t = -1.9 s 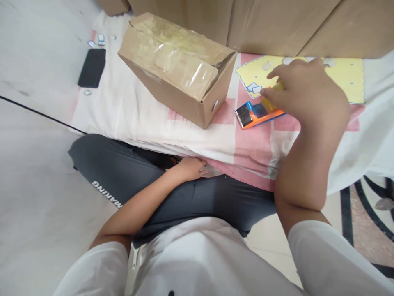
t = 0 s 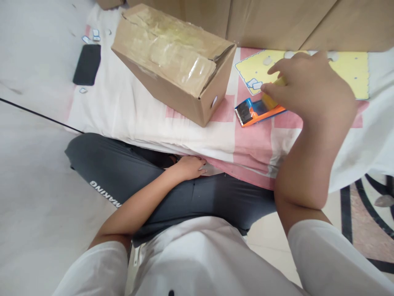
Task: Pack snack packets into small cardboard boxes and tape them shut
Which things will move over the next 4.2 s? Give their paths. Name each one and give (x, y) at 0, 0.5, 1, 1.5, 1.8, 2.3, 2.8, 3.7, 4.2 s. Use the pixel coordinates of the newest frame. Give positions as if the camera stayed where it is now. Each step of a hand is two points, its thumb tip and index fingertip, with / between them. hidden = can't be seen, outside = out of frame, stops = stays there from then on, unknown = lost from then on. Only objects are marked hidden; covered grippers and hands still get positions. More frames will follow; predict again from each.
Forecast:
orange and blue tape dispenser with yellow roll: (263, 104) (263, 104) (263, 104) (263, 104) (263, 103) (273, 85) (270, 83) (276, 80) (240, 122)
left hand: (206, 171)/(204, 167) (205, 171)/(204, 167) (206, 171)/(204, 167) (206, 171)/(204, 167) (230, 171)/(229, 174) (257, 115)/(246, 90) (275, 104)/(272, 108) (277, 136)/(273, 145) (278, 145)/(276, 149)
right hand: (266, 88)/(266, 76) (266, 88)/(265, 76) (266, 89)/(265, 81) (265, 89)/(266, 82) (258, 92)/(258, 80) (307, 48)/(326, 31) (263, 63)/(260, 67) outside/(318, 44) (259, 85)/(252, 91)

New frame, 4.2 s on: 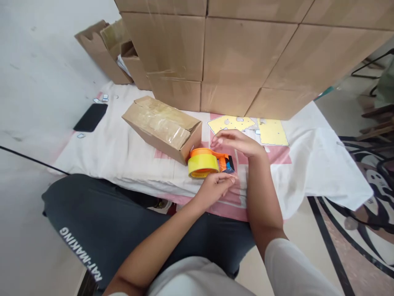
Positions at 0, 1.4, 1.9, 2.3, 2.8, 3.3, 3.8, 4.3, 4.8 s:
orange and blue tape dispenser with yellow roll: (209, 163) (231, 136) (223, 128) (220, 146) (217, 136) (211, 135) stops
left hand: (236, 179)/(238, 182) (236, 168)/(237, 172) (229, 176)/(226, 184) (203, 136)/(209, 146) (219, 156)/(215, 146) (218, 165)/(223, 162) (231, 245)/(236, 247) (236, 242)/(240, 244) (238, 239)/(241, 244)
right hand: (216, 142)/(214, 144) (234, 122)/(237, 120) (229, 121)/(236, 117) (219, 135)/(225, 130) (212, 127)/(222, 123) (207, 125)/(216, 123) (204, 126)/(211, 123) stops

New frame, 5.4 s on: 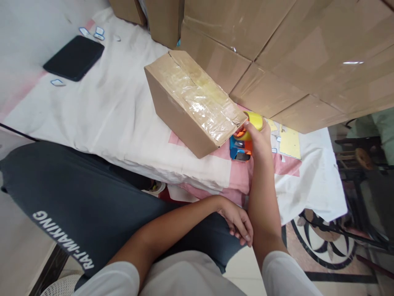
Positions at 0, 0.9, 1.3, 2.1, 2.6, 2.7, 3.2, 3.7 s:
taped cardboard box with sticker: (195, 103) (187, 92) (190, 92) (190, 93) (188, 93) (188, 93) (186, 94) (184, 92)
left hand: (249, 244)/(248, 246) (171, 115)/(162, 86) (172, 117)/(160, 86) (174, 116)/(160, 88) (176, 116)/(162, 88) (176, 116)/(161, 88) (177, 115)/(162, 87) (179, 114)/(161, 83)
right hand: (243, 122)/(248, 120) (197, 142)/(225, 106) (194, 146)/(217, 110) (228, 142)/(227, 143) (263, 135)/(269, 129) (267, 132)/(280, 124) (276, 133)/(286, 127) (282, 139)/(282, 133)

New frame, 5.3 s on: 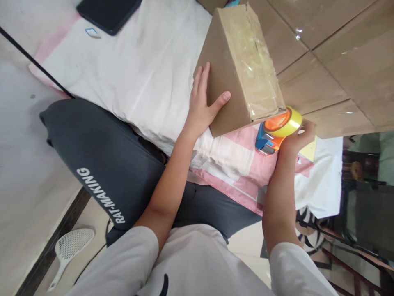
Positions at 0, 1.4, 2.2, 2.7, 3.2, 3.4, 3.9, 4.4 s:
taped cardboard box with sticker: (239, 72) (234, 93) outside outside (360, 149) (353, 151) stops
small white and blue sticker: (301, 132) (242, 124) hidden hidden (360, 160) (369, 159) stops
left hand: (229, 94)/(213, 54) (212, 88)/(218, 68) unknown
right hand: (300, 126)/(295, 122) (242, 123)/(258, 113) unknown

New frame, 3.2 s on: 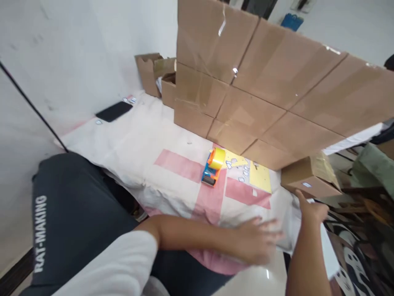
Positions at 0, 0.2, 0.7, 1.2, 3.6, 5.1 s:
small cardboard box with loose flaps: (169, 90) (169, 90) (169, 90) (169, 90) (146, 156) (165, 157)
white snack packet: hidden hidden hidden hidden (169, 122) (159, 165)
left hand: (271, 255)/(271, 246) (193, 264)/(189, 257) (154, 121)/(160, 119) (166, 137)/(167, 139) (137, 108)/(118, 99) (129, 162)/(137, 150)
right hand: (295, 191)/(311, 200) (264, 179)/(270, 190) (155, 110)/(154, 98) (135, 75)/(138, 68) (175, 179)/(182, 173) (198, 154)/(190, 163)

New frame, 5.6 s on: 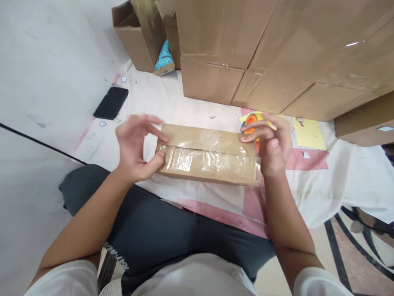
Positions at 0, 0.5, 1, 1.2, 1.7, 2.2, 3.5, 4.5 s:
orange and blue tape dispenser with yellow roll: (252, 127) (255, 132) (253, 137) (253, 137) (253, 137) (252, 137) hidden outside
small cardboard box with loose flaps: (208, 154) (214, 153) (210, 136) (210, 136) (209, 137) (210, 137) (211, 147) (249, 158)
left hand: (173, 149)/(172, 130) (202, 173)/(204, 146) (197, 157)/(203, 136) (195, 157)/(202, 135) (196, 157)/(202, 136) (196, 157)/(203, 136) (185, 159)/(197, 146) (345, 222)/(309, 192)
right hand: (272, 140)/(257, 121) (260, 123)/(257, 131) (253, 125)/(248, 136) stops

